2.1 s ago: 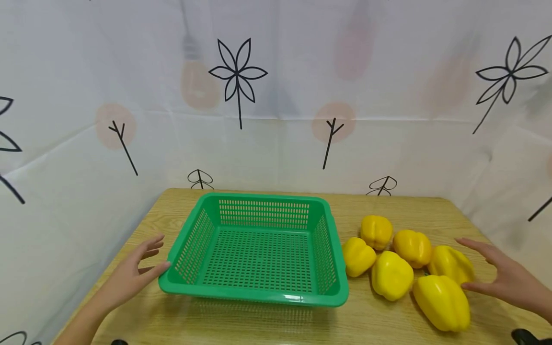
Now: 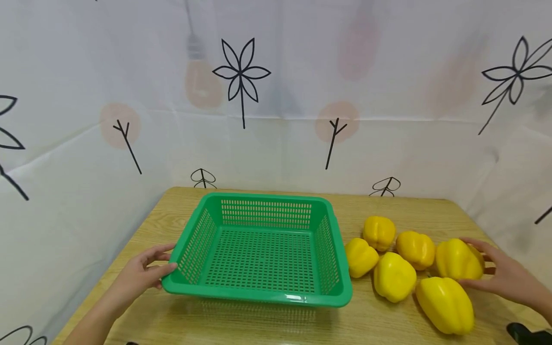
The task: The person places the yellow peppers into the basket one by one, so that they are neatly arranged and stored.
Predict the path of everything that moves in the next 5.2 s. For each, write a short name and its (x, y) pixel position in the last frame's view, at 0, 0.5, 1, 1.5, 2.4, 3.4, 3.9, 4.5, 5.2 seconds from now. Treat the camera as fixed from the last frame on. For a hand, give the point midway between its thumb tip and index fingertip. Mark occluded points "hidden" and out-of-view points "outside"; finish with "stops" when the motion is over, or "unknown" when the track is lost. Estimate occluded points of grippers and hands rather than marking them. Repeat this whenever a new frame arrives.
yellow bell pepper: (459, 261) (461, 254) (455, 248) (449, 245) (423, 242) (395, 232) (383, 227) (365, 221) (344, 216)
right hand: (469, 259) (472, 253) (465, 247) (458, 244) (434, 241) (402, 231) (390, 225) (374, 219) (353, 215)

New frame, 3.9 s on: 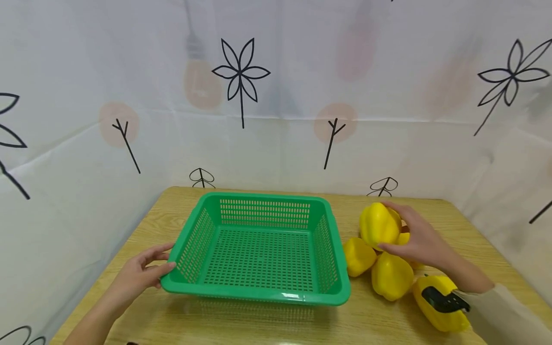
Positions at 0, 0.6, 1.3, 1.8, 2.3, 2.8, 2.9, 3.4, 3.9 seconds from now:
yellow bell pepper: (380, 226) (364, 220) (343, 215) (328, 212) (315, 208) (305, 206) (302, 206) (290, 208) (275, 208)
right hand: (388, 225) (372, 219) (351, 214) (336, 211) (323, 207) (312, 205) (309, 205) (295, 207) (281, 207)

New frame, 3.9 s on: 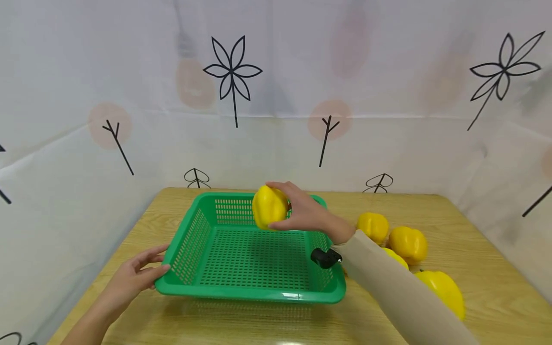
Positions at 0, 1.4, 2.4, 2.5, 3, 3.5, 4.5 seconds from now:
yellow bell pepper: (269, 207) (232, 215) (232, 234) (230, 235) (223, 230) stops
right hand: (275, 206) (236, 214) (237, 231) (237, 232) (231, 230) (232, 227) (243, 219)

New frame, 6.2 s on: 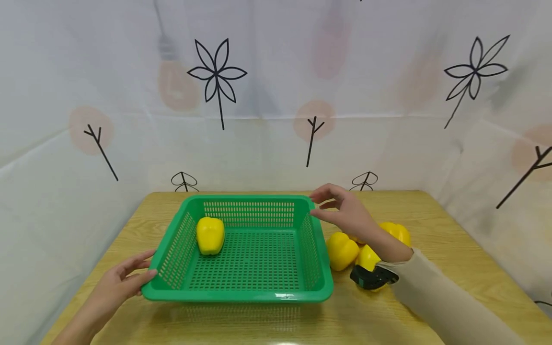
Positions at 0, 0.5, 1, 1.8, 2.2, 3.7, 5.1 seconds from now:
orange-yellow bell pepper: (397, 235) (397, 235) (397, 235) (397, 235) (397, 235) (393, 239) (396, 221)
right hand: (319, 206) (342, 209) (364, 213) (394, 229) (405, 234) (401, 238) (402, 218)

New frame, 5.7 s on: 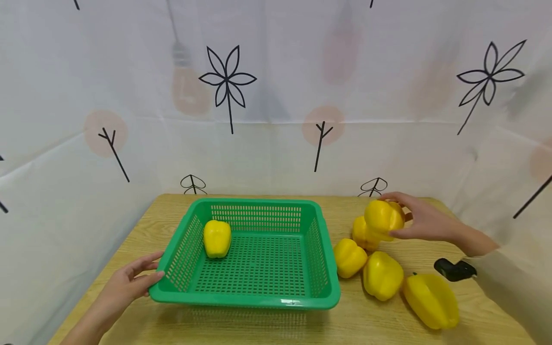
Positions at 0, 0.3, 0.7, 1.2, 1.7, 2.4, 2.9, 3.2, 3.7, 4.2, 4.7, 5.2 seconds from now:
orange-yellow bell pepper: (384, 219) (370, 214) (356, 210) (339, 206) (324, 206) (296, 206) (278, 208) (270, 209) (260, 213) (250, 219) (250, 234) (247, 234)
right hand: (391, 216) (377, 213) (362, 207) (346, 203) (330, 203) (301, 203) (282, 205) (274, 207) (263, 210) (253, 217) (254, 233) (255, 231)

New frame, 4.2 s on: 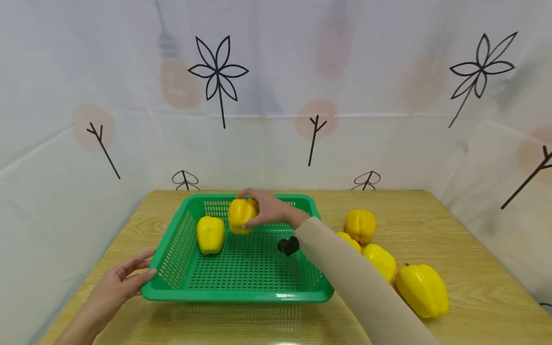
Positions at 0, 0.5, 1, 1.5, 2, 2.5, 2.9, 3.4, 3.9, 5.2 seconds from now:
orange-yellow bell pepper: (243, 216) (244, 231) (241, 231) stops
right hand: (247, 214) (248, 229) (249, 227) (252, 219) (256, 212) (269, 209) (287, 209) (310, 209) (332, 210) (373, 226)

